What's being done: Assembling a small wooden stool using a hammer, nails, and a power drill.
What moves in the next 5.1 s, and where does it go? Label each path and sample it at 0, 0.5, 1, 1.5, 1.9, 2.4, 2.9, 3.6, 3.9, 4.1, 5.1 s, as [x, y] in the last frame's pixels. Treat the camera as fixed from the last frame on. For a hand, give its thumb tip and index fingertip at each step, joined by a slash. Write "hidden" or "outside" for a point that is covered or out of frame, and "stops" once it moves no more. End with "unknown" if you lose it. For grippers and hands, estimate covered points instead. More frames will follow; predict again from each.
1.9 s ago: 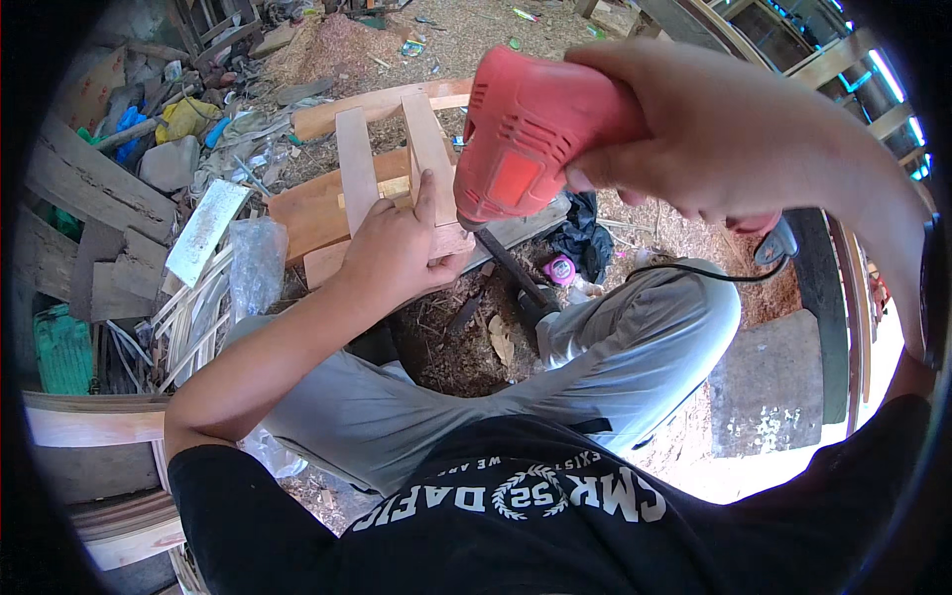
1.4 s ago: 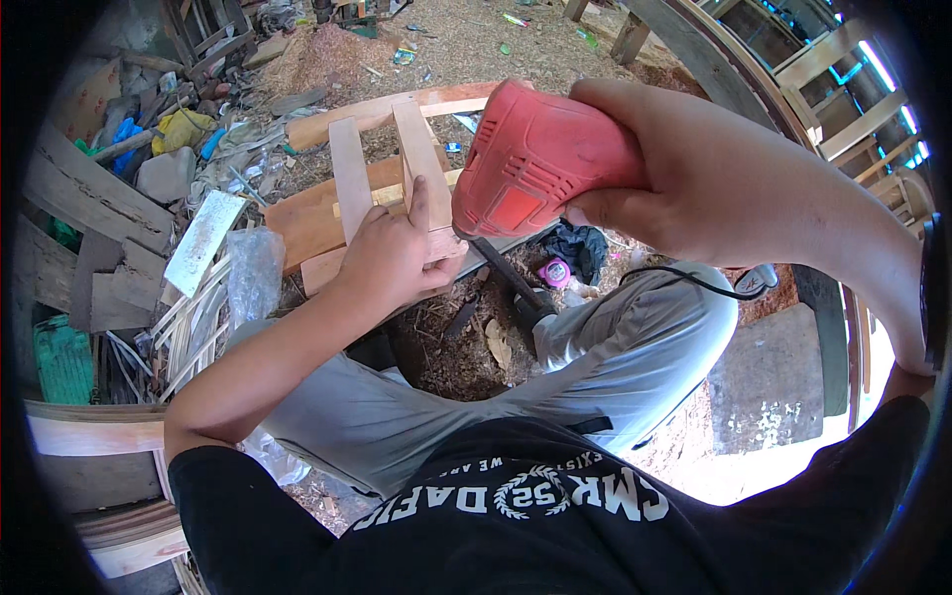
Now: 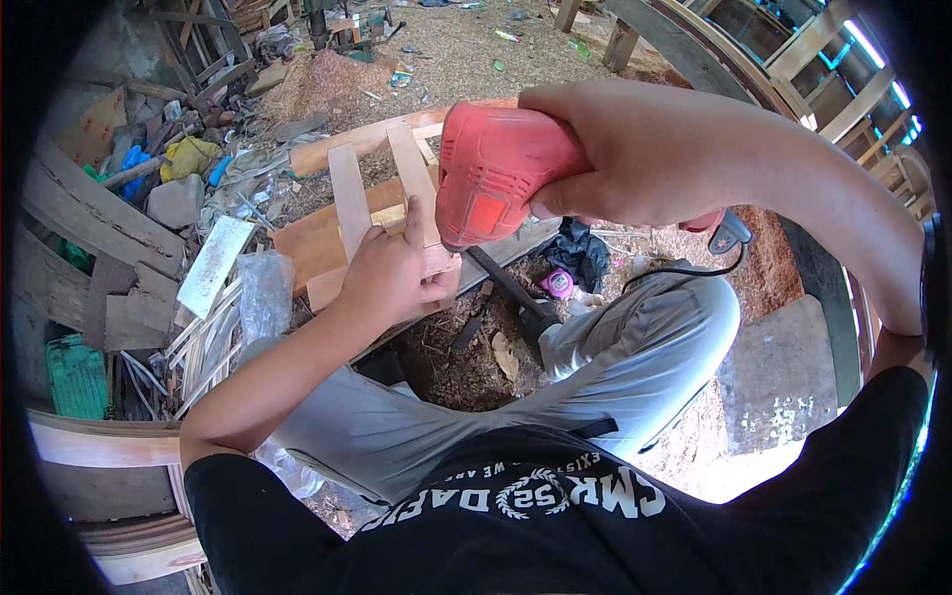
red power drill: [513, 167] [516, 166] [528, 119] [547, 147] [568, 164] [556, 199] [534, 215] stops
wooden stool frame: [384, 201] [383, 200] [383, 198] [395, 191] [397, 176] [420, 175] [433, 177] [458, 174] [455, 181] [451, 181] [391, 195]
left hand: [441, 281]/[412, 201] [440, 279]/[412, 201] [432, 279]/[413, 212] [429, 272]/[432, 205] [429, 248]/[427, 187] [436, 253]/[445, 199] [461, 242]/[438, 184] [500, 254]/[473, 202] [524, 247]/[505, 218] [531, 252]/[514, 216] [428, 250]/[419, 182]
right hand: [557, 207]/[546, 162] [555, 210]/[539, 165] [588, 172]/[574, 134] [554, 167]/[537, 169] [560, 199]/[542, 196] [539, 231]/[540, 241] [564, 249]/[565, 246] [555, 247]/[553, 233] [556, 244]/[557, 239] [563, 239]/[565, 245] [519, 130]/[517, 130]

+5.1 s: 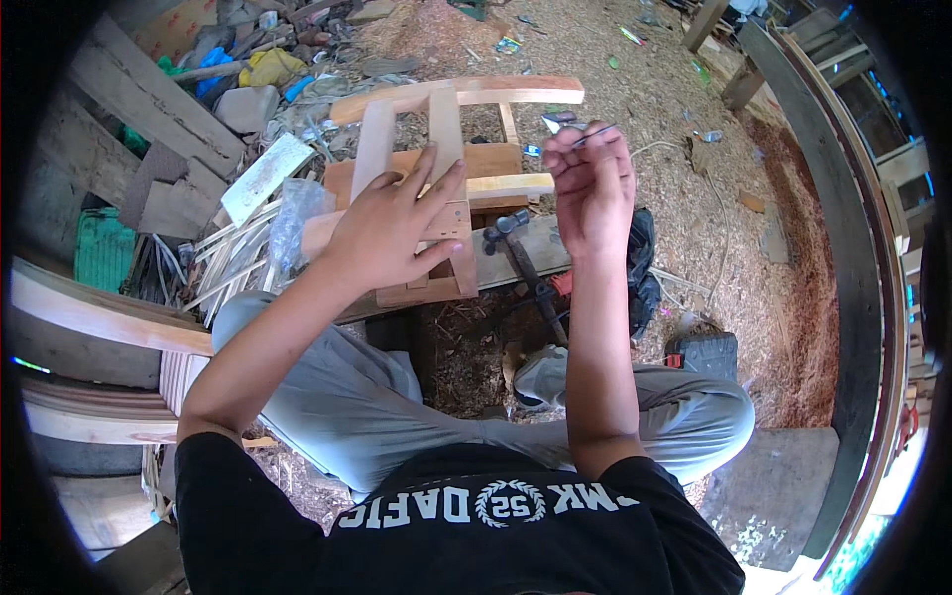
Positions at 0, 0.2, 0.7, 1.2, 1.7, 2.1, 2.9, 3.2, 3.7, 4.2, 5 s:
wooden stool frame: [424, 171] [418, 175] [417, 176] [416, 174] [420, 178] [421, 180] [409, 183] [407, 184] [424, 174] [420, 175] [414, 176]
ball-peen hammer: [530, 274] [530, 274] [530, 274] [530, 274] [527, 272] [524, 270] [533, 271] [525, 255] [538, 248] [604, 217] [577, 282]
metal nail: [591, 135] [490, 173] [465, 216] [467, 219] [464, 243] [466, 235] [452, 208] [475, 202] [483, 224] [481, 235] [501, 214]
left hand: [449, 242]/[459, 165] [446, 243]/[442, 163] [454, 251]/[439, 170] [458, 254]/[439, 173] [458, 269]/[443, 181] [456, 257]/[431, 167] [441, 249]/[400, 223] [455, 243]/[415, 215] [450, 261]/[421, 225] [449, 265]/[420, 232] [482, 242]/[449, 228]
right hand: [590, 138]/[587, 137] [492, 179]/[497, 166] [472, 222]/[470, 200] [471, 226]/[468, 211] [473, 250]/[476, 246] [531, 271]/[549, 248] [525, 280]/[539, 264] [514, 267]/[526, 251] [525, 234]/[527, 237] [611, 194]/[591, 212] [590, 299]/[583, 293]

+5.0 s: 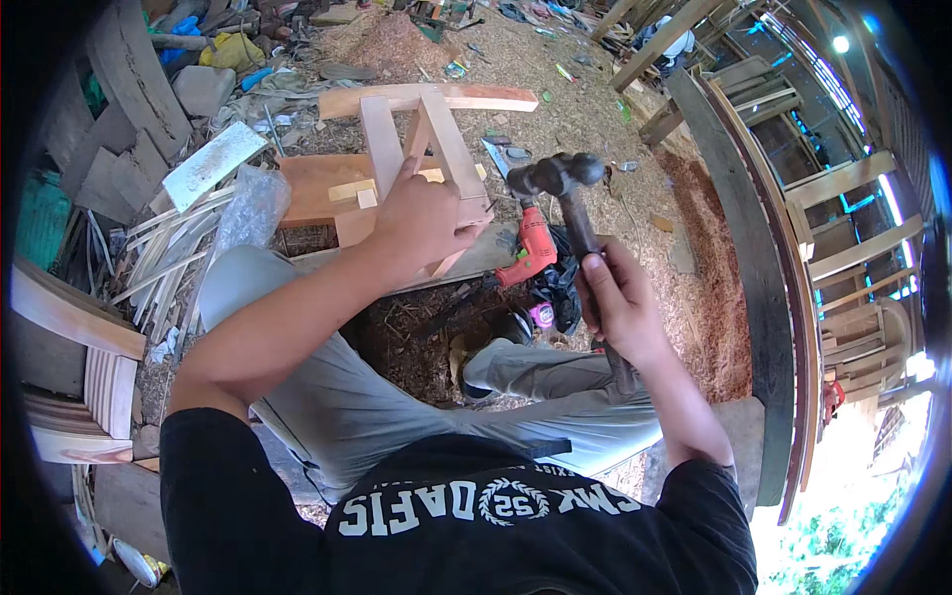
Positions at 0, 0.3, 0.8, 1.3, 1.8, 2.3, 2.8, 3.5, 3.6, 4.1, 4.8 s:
ball-peen hammer: [583, 245] [593, 249] [668, 194] [689, 184] [674, 183] [648, 190] [634, 200] [736, 184] [645, 230] [691, 203] [554, 256]
right hand: [590, 259]/[578, 259] [593, 254]/[579, 259] [662, 201]/[640, 198] [689, 186]/[663, 191] [677, 191]/[655, 204] [652, 195]/[632, 213] [636, 201]/[619, 221] [735, 176]/[699, 186] [609, 240]/[603, 230] [665, 212]/[645, 221] [568, 242]/[571, 234]

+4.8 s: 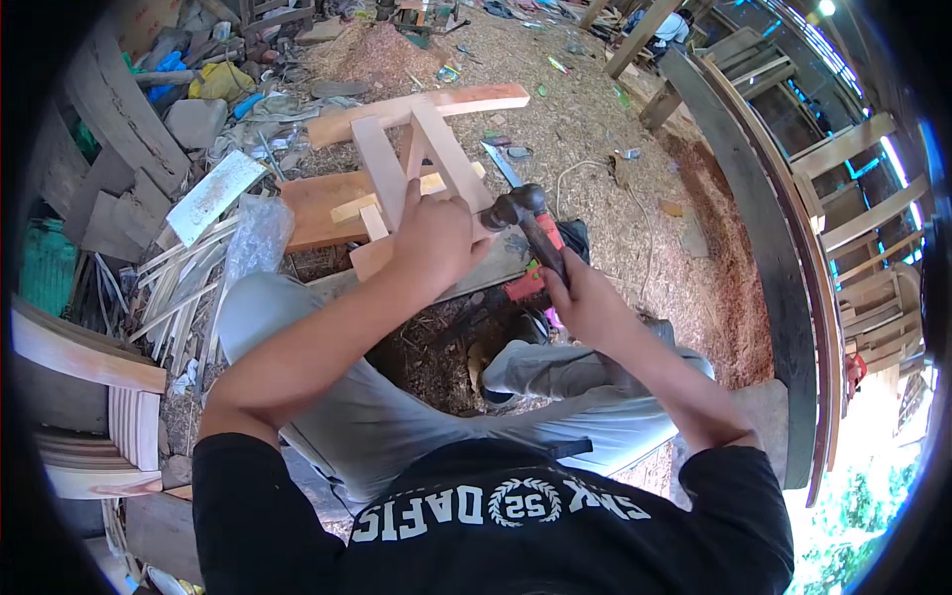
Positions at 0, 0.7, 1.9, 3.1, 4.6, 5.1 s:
ball-peen hammer: [556, 265] [581, 230] [664, 164] [572, 215] [528, 240] [534, 271]
metal nail: [489, 215] [489, 216] [487, 214] [473, 229] [481, 222] [464, 213]
left hand: [482, 236]/[449, 225] [478, 240]/[447, 228] [478, 235]/[442, 226] [456, 250]/[431, 189] [470, 244]/[431, 225] [448, 238]/[467, 179]
right hand: [569, 249]/[572, 239] [584, 221]/[581, 237] [654, 167]/[639, 200] [564, 223]/[562, 244] [526, 244]/[541, 246] [522, 257]/[520, 276]

